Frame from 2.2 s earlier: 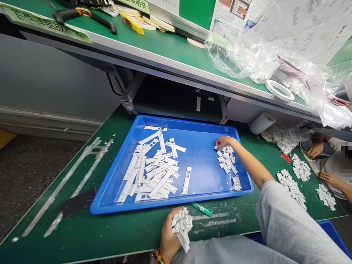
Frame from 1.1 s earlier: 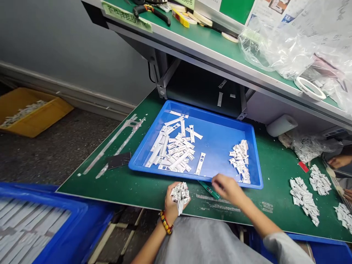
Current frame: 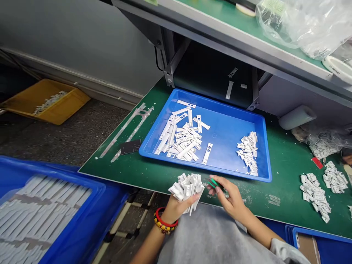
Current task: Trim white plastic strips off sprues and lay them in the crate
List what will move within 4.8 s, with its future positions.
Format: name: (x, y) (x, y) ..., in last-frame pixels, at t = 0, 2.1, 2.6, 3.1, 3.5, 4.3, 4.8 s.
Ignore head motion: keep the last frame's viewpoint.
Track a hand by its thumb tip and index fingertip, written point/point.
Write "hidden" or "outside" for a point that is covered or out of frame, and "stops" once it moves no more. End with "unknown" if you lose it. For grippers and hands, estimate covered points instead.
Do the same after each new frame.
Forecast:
bunch of white plastic strips: (187, 190) (183, 205) (184, 203) (184, 194) (181, 194) (183, 197) (184, 195)
green utility knife: (214, 183) (214, 200) (215, 200) (216, 202) (218, 189) (212, 189) (211, 190)
left hand: (196, 193)/(199, 184) (195, 210)/(200, 203) (197, 208)/(200, 203) (194, 198)/(199, 191) (196, 197)/(198, 197) (194, 193)/(190, 189) (196, 193)/(193, 192)
right hand: (216, 189)/(208, 178) (206, 206)/(214, 205) (204, 207)/(217, 206) (205, 208)/(216, 207) (202, 197)/(199, 194) (205, 191)/(212, 195) (202, 192)/(210, 195)

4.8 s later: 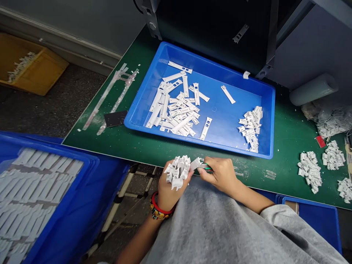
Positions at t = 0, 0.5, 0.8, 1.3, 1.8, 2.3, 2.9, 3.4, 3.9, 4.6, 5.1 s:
bunch of white plastic strips: (178, 171) (175, 166) (178, 168) (183, 177) (183, 181) (187, 181) (190, 182) (180, 174) (184, 176) (185, 176) (174, 166)
green utility knife: (207, 166) (221, 158) (217, 158) (209, 167) (213, 154) (209, 171) (210, 172) (212, 169) (208, 173) (209, 173) (224, 159)
white plastic strip: (195, 164) (208, 168) (207, 158) stops
left hand: (191, 169)/(187, 168) (186, 165)/(190, 166) (191, 169)/(193, 170) (191, 173)/(191, 168) (189, 176)/(191, 171) (191, 179)/(193, 170) (191, 177)/(195, 168) (191, 180)/(195, 189) (189, 180)/(196, 184) (189, 177)/(196, 185) (186, 167)/(185, 166)
right hand: (197, 168)/(206, 172) (214, 158)/(210, 158) (212, 161)/(211, 156) (209, 171)/(201, 166) (214, 159)/(208, 151) (202, 173)/(207, 176) (204, 170)/(209, 177) (205, 172)/(212, 176) (201, 177)/(211, 180) (201, 177)/(212, 179) (215, 156)/(219, 164)

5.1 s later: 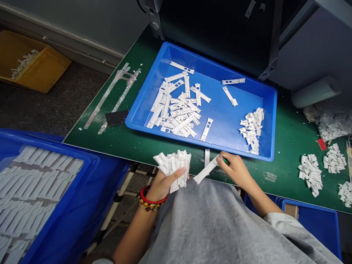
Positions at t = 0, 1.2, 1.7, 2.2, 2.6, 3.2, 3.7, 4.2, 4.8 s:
bunch of white plastic strips: (174, 167) hidden (180, 170) (182, 173) (180, 172) (181, 171) (184, 170) (178, 166) (177, 164)
green utility knife: (225, 161) (215, 171) (214, 169) (211, 174) (212, 171) (215, 169) (217, 172) (233, 160) (213, 177)
white plastic strip: (207, 170) (213, 160) stops
white plastic strip: hidden hidden (194, 177) (196, 178) (197, 178) (198, 176) (197, 176) (218, 163) (221, 160)
right hand: (216, 157)/(219, 166) (211, 174)/(202, 174) (215, 168)/(208, 174) (202, 177)/(211, 182) (209, 170)/(211, 178) (209, 168)/(203, 171) (204, 170)/(202, 166) (226, 160)/(224, 156) (201, 179)/(200, 181)

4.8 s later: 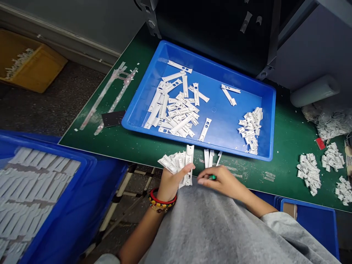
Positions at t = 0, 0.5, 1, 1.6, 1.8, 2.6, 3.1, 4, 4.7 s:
bunch of white plastic strips: (175, 165) (169, 158) (164, 155) (178, 154) (177, 161) (181, 168) (180, 171) (180, 172) (177, 171)
green utility knife: (212, 177) (209, 180) (213, 178) (224, 176) (255, 182) (221, 168) (210, 170) stops
white plastic strip with cutouts: (189, 163) (193, 165) (192, 166) (203, 168) (236, 176) (254, 167) stops
left hand: (193, 164)/(190, 164) (188, 155)/(185, 145) (184, 154)/(186, 150) (190, 159)/(187, 158) (192, 159)/(190, 158) (200, 170)/(192, 172) (196, 173)/(191, 175) (194, 177)/(191, 176) (194, 175)/(187, 175)
right hand: (199, 179)/(198, 182) (204, 183)/(204, 186) (205, 184)/(207, 188) (215, 181)/(222, 186) (247, 182)/(251, 189) (224, 169)/(218, 170) (211, 173)/(200, 172) (208, 174)/(198, 174) (207, 174)/(206, 180)

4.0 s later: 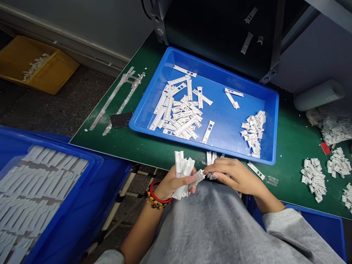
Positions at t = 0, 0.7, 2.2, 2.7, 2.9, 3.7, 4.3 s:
bunch of white plastic strips: (184, 173) (181, 172) (178, 171) (179, 178) (178, 179) (183, 180) (175, 167)
green utility knife: (211, 174) (212, 174) (217, 168) (210, 168) (210, 168) (209, 167) (218, 158)
white plastic strip: (196, 178) (195, 176) (201, 167) (200, 166) (199, 166) (199, 165) (195, 158)
left hand: (198, 178)/(194, 178) (197, 176)/(190, 177) (199, 171)/(194, 171) (197, 171)/(193, 171) (194, 170)/(193, 171) (195, 171)/(194, 171) (191, 162)/(189, 165)
right hand: (211, 176)/(201, 176) (210, 176)/(209, 182) (208, 170)/(214, 174) (204, 170)/(208, 176) (203, 169)/(207, 175) (202, 168)/(214, 176) (204, 164)/(209, 162)

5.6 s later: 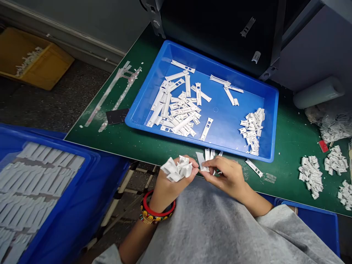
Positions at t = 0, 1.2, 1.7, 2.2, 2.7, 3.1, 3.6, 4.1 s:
bunch of white plastic strips: (177, 168) (175, 164) (175, 173) (180, 170) (165, 163) (173, 163) (179, 161) (178, 159)
green utility knife: (215, 172) (212, 171) (210, 172) (206, 172) (205, 171) (202, 167) hidden hidden
white plastic strip: (202, 163) (199, 168) (198, 171) (196, 171) (195, 170) (194, 168) stops
left hand: (197, 168)/(194, 169) (195, 165)/(192, 172) (193, 173)/(191, 177) (192, 172)/(190, 172) (182, 162)/(178, 168) (190, 164)/(186, 165) stops
right hand: (202, 172)/(201, 169) (197, 174)/(197, 171) (192, 176)/(195, 173) (192, 174)/(193, 172) (190, 174)/(192, 171) (190, 168)/(192, 166) (191, 167)/(194, 166) (190, 167)/(194, 168)

